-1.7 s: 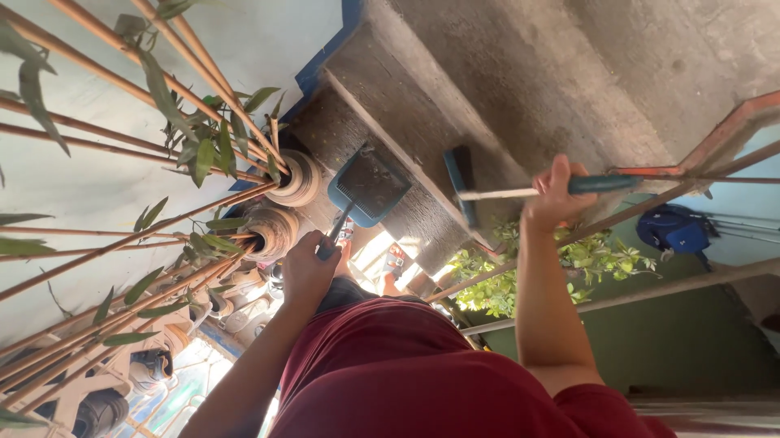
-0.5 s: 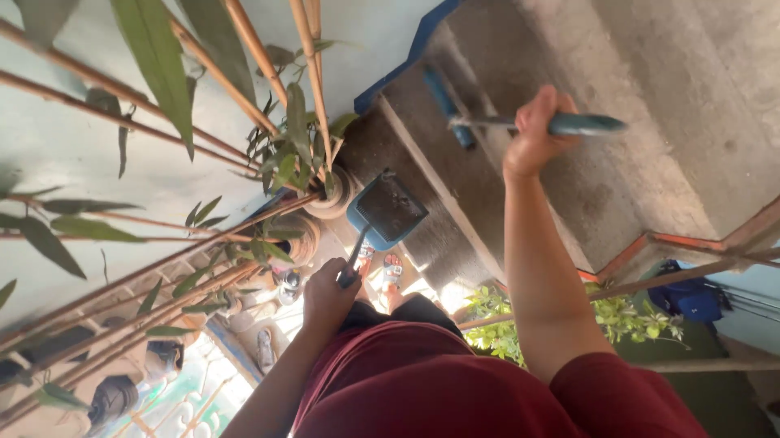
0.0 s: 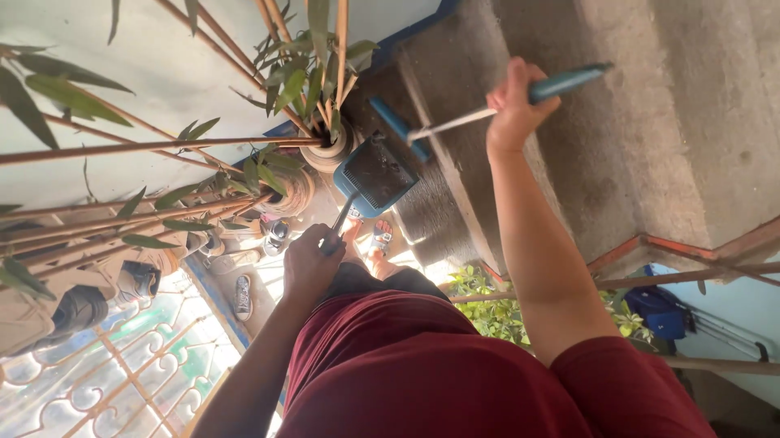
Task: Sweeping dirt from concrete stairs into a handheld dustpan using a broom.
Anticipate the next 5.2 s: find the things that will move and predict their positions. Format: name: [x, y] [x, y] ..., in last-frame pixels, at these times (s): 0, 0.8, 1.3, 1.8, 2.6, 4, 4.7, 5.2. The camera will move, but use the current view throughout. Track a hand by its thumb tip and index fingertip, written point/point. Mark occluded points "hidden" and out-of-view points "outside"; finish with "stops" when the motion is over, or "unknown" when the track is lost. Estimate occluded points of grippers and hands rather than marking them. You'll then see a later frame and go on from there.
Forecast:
teal broom with metal pole: [457, 123] [537, 223] [552, 150] [613, 261] [584, 213] [418, 203] [420, 109] [412, 121]
blue long-handled dustpan: [374, 178] [383, 186] [392, 178] [420, 170] [425, 185] [351, 218] stops
left hand: [342, 245]/[333, 244] [342, 247]/[329, 246] [338, 228]/[326, 229] [360, 212]/[347, 210] [376, 217]/[363, 212] [338, 260]/[329, 258] [338, 267]/[330, 264] [329, 266]/[324, 265]
right hand: [515, 63]/[507, 94] [610, 183]/[603, 209] [704, 167]/[668, 180] [666, 203]/[638, 216] [693, 265]/[666, 263] [422, 241]/[418, 240] [448, 138]/[449, 138] [438, 173]/[443, 174]

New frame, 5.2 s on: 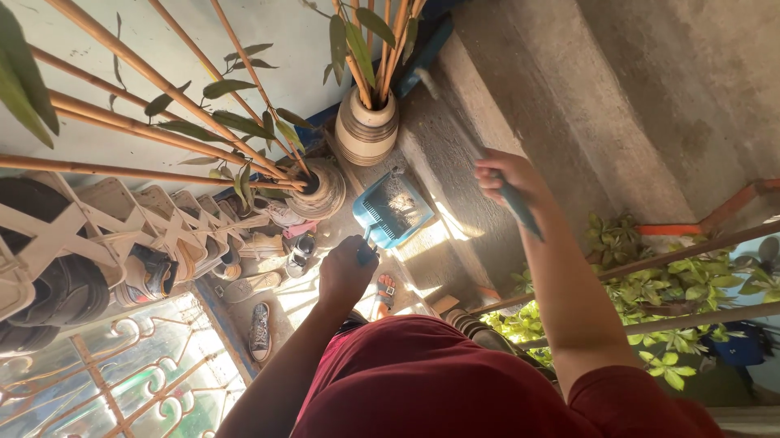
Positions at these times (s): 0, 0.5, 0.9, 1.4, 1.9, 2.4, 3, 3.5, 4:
teal broom with metal pole: [452, 114] [542, 93] [486, 122] [477, 103] [429, 131] [416, 129] [415, 130] [443, 182] [427, 128]
blue long-handled dustpan: [391, 211] [393, 203] [392, 203] [388, 213] [380, 213] [384, 216] [377, 219] [385, 213] [397, 209]
left hand: [372, 255]/[367, 254] [377, 253]/[368, 251] [375, 254]/[369, 253] [372, 259]/[364, 256] [364, 262]/[355, 260] [363, 266]/[353, 263] [359, 268]/[348, 265] [364, 263]/[353, 258] [367, 261]/[356, 255]
right hand: [478, 164]/[482, 166] [617, 171]/[604, 144] [534, 157]/[524, 154] [520, 127]/[526, 128] [455, 194]/[451, 195] [442, 186]/[442, 191] [443, 184]/[441, 181] [464, 234]/[472, 224] [446, 185]/[445, 175]

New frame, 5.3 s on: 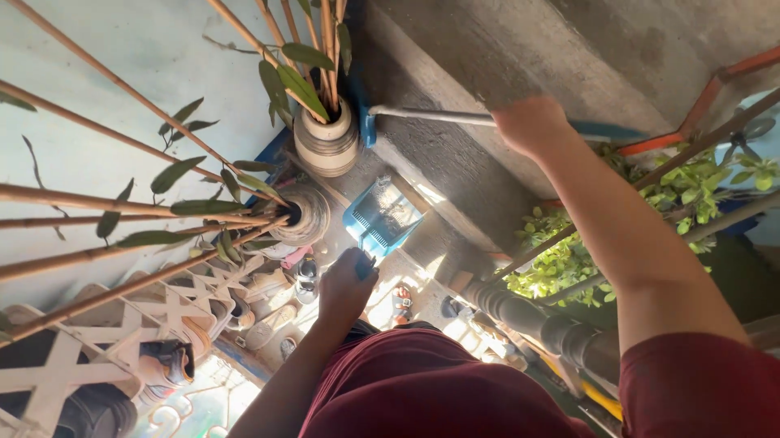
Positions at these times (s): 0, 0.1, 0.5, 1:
teal broom with metal pole: [433, 114] [427, 92] [447, 53] [432, 54]
blue long-handled dustpan: [383, 217] [388, 215] [392, 201] [386, 203]
right hand: [505, 131]/[506, 126] [495, 97]/[499, 86] [514, 44]/[521, 45] [492, 49]/[498, 50]

